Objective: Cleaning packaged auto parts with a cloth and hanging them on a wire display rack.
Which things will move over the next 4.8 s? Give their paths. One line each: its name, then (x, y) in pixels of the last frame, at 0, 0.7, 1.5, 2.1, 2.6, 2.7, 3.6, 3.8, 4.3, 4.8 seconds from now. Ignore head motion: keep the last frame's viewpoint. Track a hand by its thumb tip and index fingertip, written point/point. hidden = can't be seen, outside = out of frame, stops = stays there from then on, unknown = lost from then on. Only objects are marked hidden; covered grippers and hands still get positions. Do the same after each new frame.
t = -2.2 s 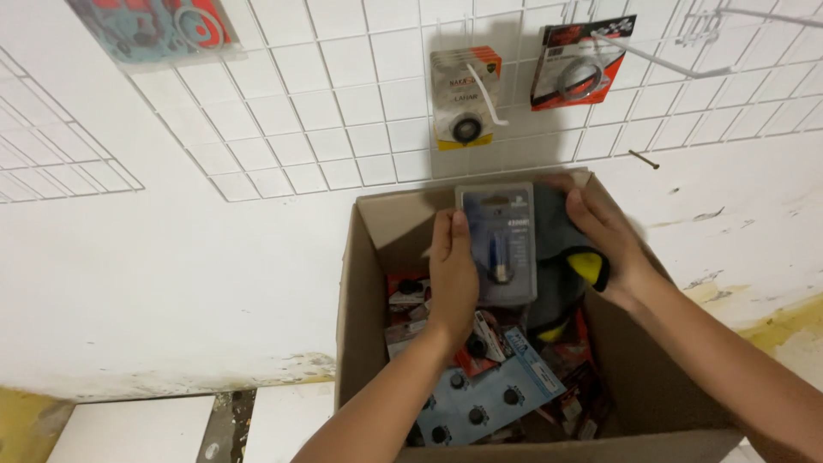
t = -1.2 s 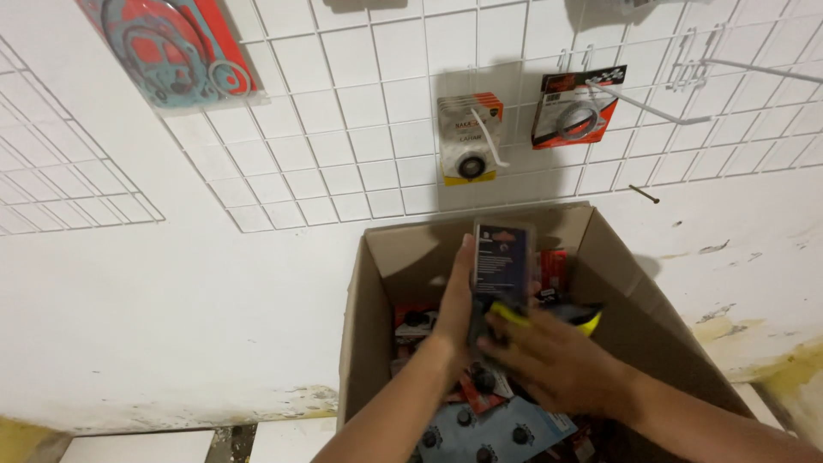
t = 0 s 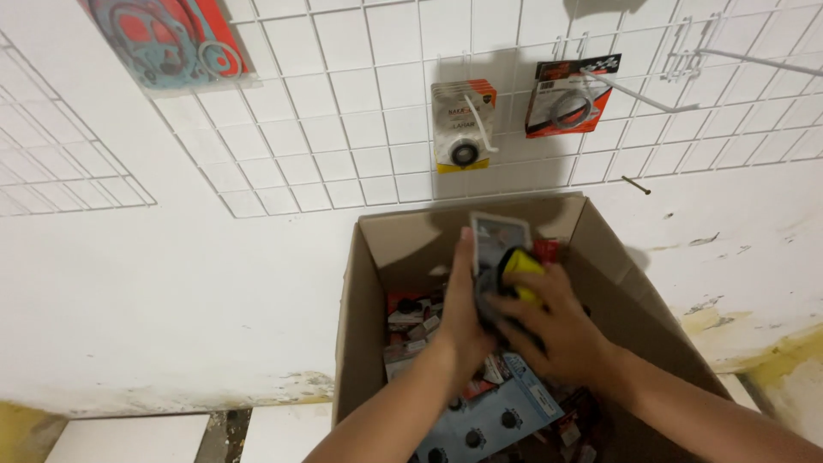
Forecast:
blue light bulb blister pack: (499, 268) (497, 279) (522, 291) (494, 267) (501, 269) (521, 286) (519, 290) (504, 270) (483, 260) (516, 253)
grey and yellow cleaning cloth: (512, 289) (526, 267) (554, 262) (511, 312) (528, 284) (548, 243) (540, 241) (507, 311) (502, 304) (537, 275)
left hand: (460, 230)/(515, 246) (459, 245)/(504, 256) (484, 241)/(531, 258) (453, 224)/(507, 239) (464, 230)/(513, 242) (484, 241)/(527, 250) (489, 235)/(528, 258) (468, 228)/(515, 250) (445, 228)/(494, 241) (513, 260)/(501, 219)
right hand: (506, 320)/(493, 295) (508, 303)/(492, 272) (533, 292)/(514, 265) (519, 340)/(496, 318) (533, 312)/(506, 300) (536, 274)/(517, 262) (523, 268)/(510, 254) (499, 340)/(481, 324) (508, 328)/(498, 312) (502, 219)/(544, 211)

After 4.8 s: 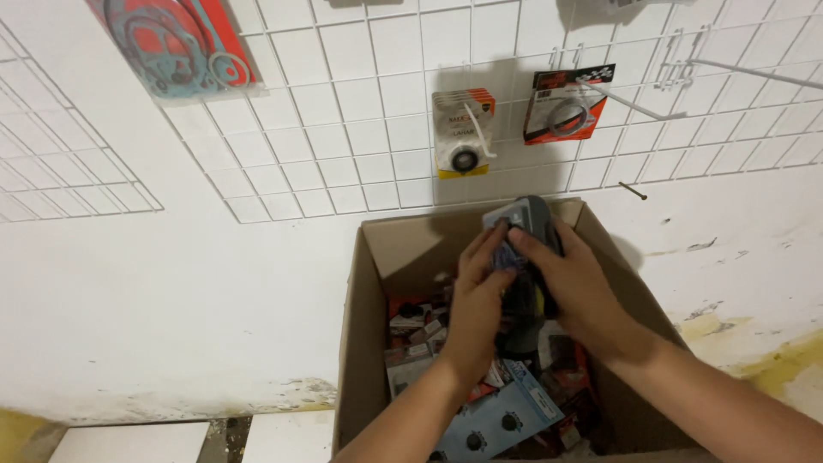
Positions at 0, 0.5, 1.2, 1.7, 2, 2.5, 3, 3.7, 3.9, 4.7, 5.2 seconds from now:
blue light bulb blister pack: (512, 255) (505, 256) (468, 282) (464, 263) (446, 256) (450, 261) (452, 265) (455, 270) (454, 270) (453, 271) (468, 271)
grey and yellow cleaning cloth: (532, 277) (571, 245) (536, 259) (528, 287) (493, 281) (517, 269) (510, 298) (471, 314) (517, 303) (472, 319) (482, 317)
left hand: (508, 262)/(497, 221) (522, 269)/(486, 253) (452, 269)/(448, 252) (506, 288)/(461, 247) (485, 277)/(448, 244) (426, 254)/(457, 234) (472, 276)/(501, 274) (436, 260)/(484, 268) (483, 274)/(509, 293) (429, 260)/(479, 262) (457, 271)/(503, 284)
right hand: (497, 222)/(539, 214) (550, 205)/(562, 205) (571, 222)/(554, 207) (558, 223)/(550, 221) (500, 283)/(493, 227) (512, 298)/(515, 265) (500, 296)/(496, 269) (465, 326)/(462, 271) (509, 278)/(501, 278) (467, 345)/(451, 288) (476, 330)/(474, 266)

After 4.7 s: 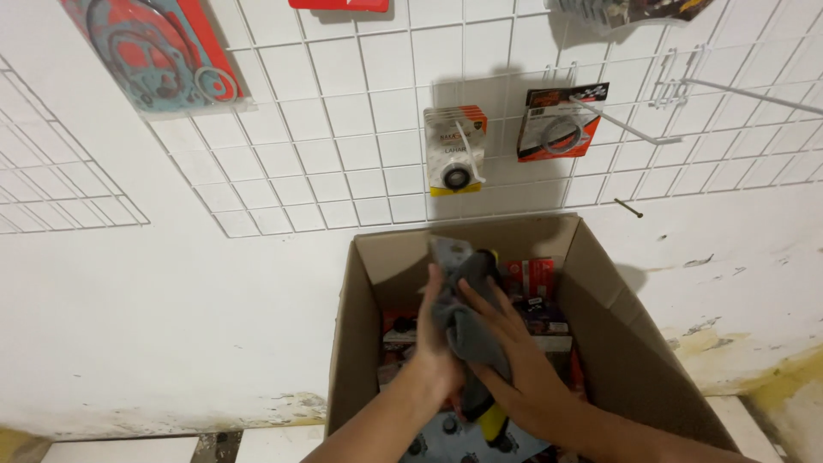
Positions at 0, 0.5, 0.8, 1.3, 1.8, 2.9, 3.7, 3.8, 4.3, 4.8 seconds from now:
blue light bulb blister pack: (454, 283) (469, 282) (489, 299) (527, 332) (463, 284) hidden (444, 266) (453, 280) (445, 271) (467, 272)
grey and yellow cleaning cloth: (473, 332) (483, 330) (520, 309) (572, 282) (486, 320) (509, 338) (483, 327) (495, 324) (478, 328) (494, 307)
left hand: (431, 271)/(480, 273) (459, 283)/(504, 296) (492, 290)/(531, 307) (517, 297)/(552, 319) (462, 277)/(502, 268) (470, 287)/(499, 291) (411, 258)/(465, 244) (425, 265)/(478, 257) (404, 261)/(458, 263) (439, 259)/(472, 258)
right hand: (469, 359)/(453, 300) (477, 344)/(476, 279) (519, 285)/(517, 279) (575, 236)/(560, 253) (475, 345)/(485, 268) (496, 303)/(498, 271) (486, 333)/(483, 282) (496, 305)/(491, 284) (481, 384)/(444, 332) (509, 325)/(500, 283)

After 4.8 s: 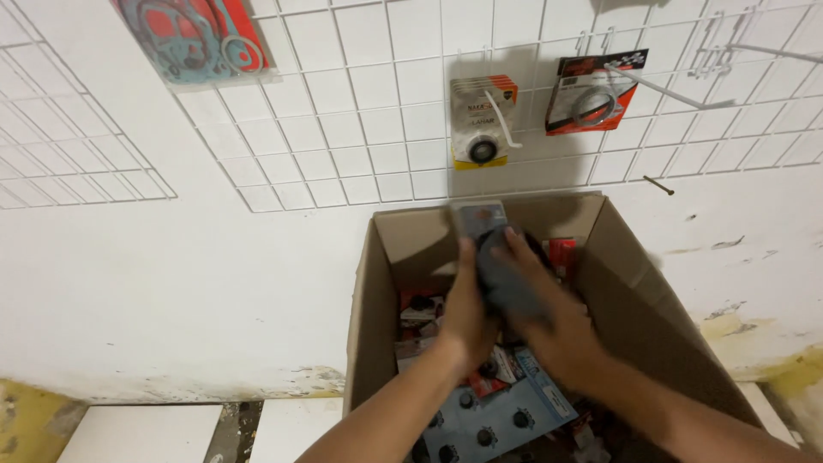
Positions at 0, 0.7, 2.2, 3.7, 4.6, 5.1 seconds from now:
blue light bulb blister pack: (485, 247) (530, 295) (558, 266) (582, 246) hidden hidden
grey and yellow cleaning cloth: (512, 283) (560, 303) (553, 291) hidden hidden hidden
left hand: (457, 233)/(489, 233) (505, 278)/(541, 278) (576, 293)/(568, 246) (548, 272)/(553, 233) unknown
right hand: (527, 302)/(519, 259) (536, 251)/(525, 244) (563, 205)/(551, 234) (624, 295)/(606, 241) unknown

